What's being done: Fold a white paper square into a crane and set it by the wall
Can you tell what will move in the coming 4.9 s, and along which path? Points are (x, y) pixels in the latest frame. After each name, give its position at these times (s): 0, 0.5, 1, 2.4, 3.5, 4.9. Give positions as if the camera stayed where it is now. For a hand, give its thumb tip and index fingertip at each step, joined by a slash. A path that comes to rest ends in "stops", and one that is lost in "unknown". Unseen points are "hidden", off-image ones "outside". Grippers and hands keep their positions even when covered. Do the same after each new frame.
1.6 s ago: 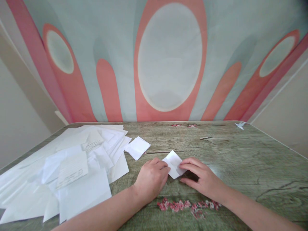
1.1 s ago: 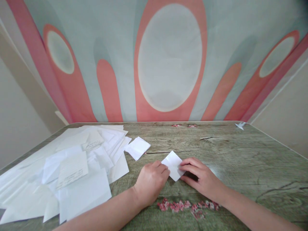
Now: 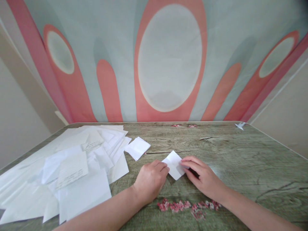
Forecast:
small white origami paper square: (174, 165) (174, 162) (174, 159) (175, 158) (174, 159) (174, 163)
left hand: (166, 175)/(169, 173) (167, 168)/(170, 168) (166, 163)/(168, 158) (177, 178)/(177, 161) (171, 182)/(164, 160) (168, 174)/(173, 168)
right hand: (187, 170)/(180, 166) (183, 173)/(180, 173) (182, 162)/(184, 165) (183, 162)/(177, 161) (189, 167)/(188, 169) (180, 173)/(177, 173)

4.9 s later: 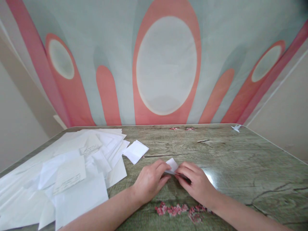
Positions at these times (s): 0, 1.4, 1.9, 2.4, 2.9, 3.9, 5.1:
left hand: (166, 177)/(171, 171) (168, 179)/(168, 177) (166, 172)/(166, 177) (165, 169)/(164, 173) (163, 168)/(167, 164) (163, 175)/(168, 170) (164, 171)/(170, 167)
right hand: (178, 176)/(175, 176) (184, 177)/(178, 178) (181, 171)/(181, 175) (176, 164)/(179, 170) (174, 164)/(178, 168) (178, 171)/(176, 164) (176, 165)/(176, 168)

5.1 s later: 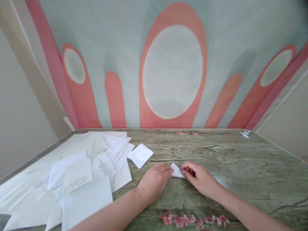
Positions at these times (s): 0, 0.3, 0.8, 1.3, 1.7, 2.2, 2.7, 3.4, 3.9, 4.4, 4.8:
left hand: (170, 177)/(176, 173) (171, 175)/(177, 173) (171, 176)/(176, 172) (171, 175)/(175, 172) (171, 176)/(175, 173) (170, 176)/(175, 172) (171, 176)/(175, 172) (171, 175)/(175, 172) (171, 175)/(175, 171) (177, 189)/(179, 172) (177, 189)/(178, 172)
right hand: (182, 171)/(182, 174) (181, 175)/(176, 171) (181, 176)/(175, 168) stops

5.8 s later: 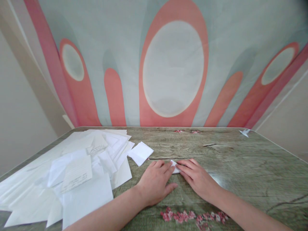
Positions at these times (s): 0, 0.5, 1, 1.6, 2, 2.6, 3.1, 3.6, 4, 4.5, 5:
left hand: (178, 185)/(177, 168) (174, 176)/(177, 168) (171, 171)/(176, 167) (172, 170)/(175, 166) (171, 170)/(175, 167) (171, 170)/(175, 168) (171, 171)/(175, 167) (172, 173)/(175, 167) (172, 174)/(175, 167) (173, 174)/(175, 166) (176, 178)/(177, 171)
right hand: (182, 172)/(174, 167) (183, 172)/(175, 167) (183, 169)/(176, 165) (183, 168)/(175, 166) (182, 172)/(175, 167) (180, 176)/(173, 169) (181, 178)/(174, 172) (181, 179)/(175, 173) (188, 176)/(183, 173) (192, 172)/(183, 167) (183, 175)/(176, 170)

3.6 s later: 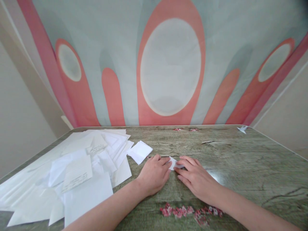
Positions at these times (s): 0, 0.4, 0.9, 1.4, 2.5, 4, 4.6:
left hand: (171, 171)/(174, 164) (171, 171)/(174, 165) (172, 172)/(174, 164) (175, 175)/(176, 168) (169, 183)/(165, 175) (168, 173)/(168, 170) (169, 170)/(175, 166)
right hand: (180, 176)/(174, 171) (186, 172)/(182, 170) (190, 169)/(181, 164) (182, 172)/(174, 168) (183, 172)/(175, 168) (183, 170)/(177, 159) (186, 171)/(181, 175)

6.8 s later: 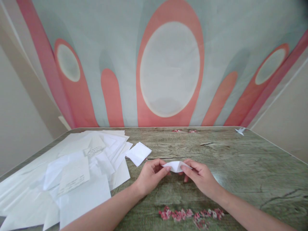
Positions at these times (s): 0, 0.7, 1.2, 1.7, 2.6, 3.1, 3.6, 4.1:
left hand: (171, 168)/(169, 171) (169, 170)/(166, 155) (167, 167)/(169, 163) (164, 163)/(162, 155) (173, 169)/(172, 173) (177, 179)/(170, 156) (176, 181)/(177, 161) (172, 168)/(174, 179)
right hand: (183, 168)/(180, 173) (184, 165)/(181, 169) (185, 162)/(182, 167) (186, 163)/(183, 170) (181, 169)/(183, 166) (181, 167)/(183, 176) (180, 166)/(182, 177) (182, 165)/(186, 177)

